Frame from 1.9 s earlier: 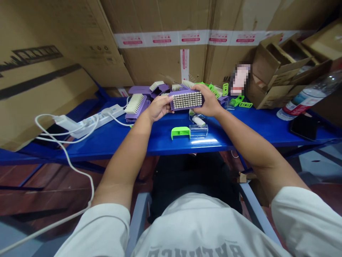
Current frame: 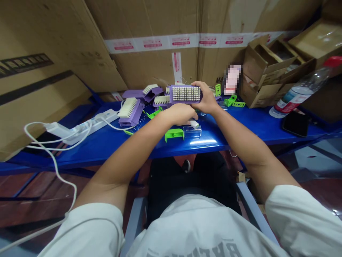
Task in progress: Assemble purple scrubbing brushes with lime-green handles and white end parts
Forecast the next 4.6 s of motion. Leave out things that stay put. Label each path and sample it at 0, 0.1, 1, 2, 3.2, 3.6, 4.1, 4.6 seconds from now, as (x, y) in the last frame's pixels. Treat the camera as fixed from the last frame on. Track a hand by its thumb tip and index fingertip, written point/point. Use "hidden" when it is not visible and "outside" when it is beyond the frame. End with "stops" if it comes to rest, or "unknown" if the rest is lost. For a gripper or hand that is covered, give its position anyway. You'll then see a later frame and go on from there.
small white roller: (194, 124) (195, 124) (180, 107) (163, 97) stops
left hand: (189, 122)/(194, 123) (190, 122)/(194, 124) (178, 114)/(179, 107) (164, 99)/(162, 97) (165, 101)/(167, 97) stops

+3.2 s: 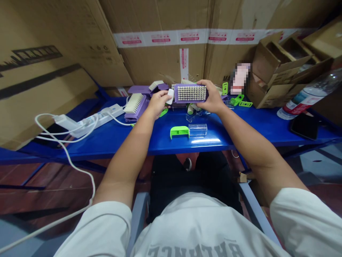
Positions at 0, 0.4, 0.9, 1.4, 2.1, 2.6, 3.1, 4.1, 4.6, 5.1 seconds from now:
left hand: (171, 98)/(172, 95) (171, 98)/(173, 95) (171, 97)/(173, 94) (171, 96)/(174, 95) (171, 95)/(170, 87) (172, 96)/(171, 89) (172, 95)/(171, 88) (171, 90)/(172, 91) (165, 87)/(170, 90) (167, 90)/(167, 92)
right hand: (197, 105)/(195, 86) (197, 105)/(194, 86) (196, 106)/(194, 86) (193, 107)/(194, 87) (195, 106)/(194, 87) (194, 107)/(194, 88) (194, 107)/(194, 87) (192, 110)/(192, 88) (188, 112)/(189, 88) (192, 109)/(193, 87)

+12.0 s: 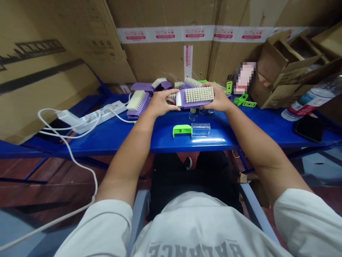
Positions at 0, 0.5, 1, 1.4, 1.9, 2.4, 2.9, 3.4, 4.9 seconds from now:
left hand: (180, 111)/(179, 91) (181, 111)/(179, 91) (180, 111)/(179, 91) (181, 111)/(179, 92) (181, 111)/(178, 93) (180, 111)/(179, 92) (180, 110)/(179, 91) (179, 109)/(178, 101) (183, 104)/(179, 94)

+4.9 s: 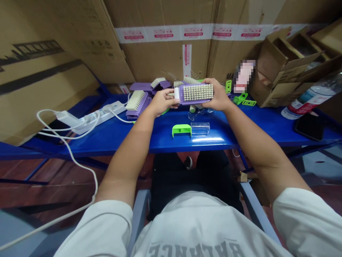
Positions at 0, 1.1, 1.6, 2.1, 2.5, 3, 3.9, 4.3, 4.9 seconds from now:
purple scrubbing brush with white bristles: (196, 94) (196, 93) (196, 94) (196, 94) (196, 93) (196, 93) (199, 87) stops
small white roller: (177, 94) (176, 94) (177, 94) (176, 94) (176, 94) (176, 94) (178, 85) stops
left hand: (182, 104)/(179, 93) (183, 104)/(178, 94) (183, 104)/(178, 93) (183, 104)/(178, 93) (183, 104)/(177, 93) (183, 104)/(177, 93) (185, 99)/(180, 96) (187, 112)/(190, 109) (192, 125)/(193, 121)

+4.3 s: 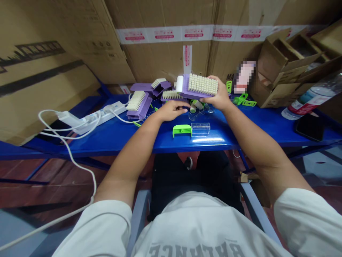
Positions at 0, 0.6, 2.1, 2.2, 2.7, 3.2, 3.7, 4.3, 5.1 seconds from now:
small white roller: (180, 84) (179, 84) (179, 87) (178, 87) (179, 87) (179, 87) (178, 87) (177, 90) (176, 92)
clear plastic cover: (200, 128) (200, 128) (190, 111) (185, 109) (170, 96) (162, 93) (166, 92) (167, 92) (169, 93)
left hand: (187, 112)/(190, 110) (192, 125)/(194, 121) (189, 121)/(187, 110) (186, 118)/(187, 105) (167, 97)/(173, 85) (156, 82)/(164, 82) (163, 85)/(166, 82) (166, 88)/(168, 83) (169, 90)/(171, 85)

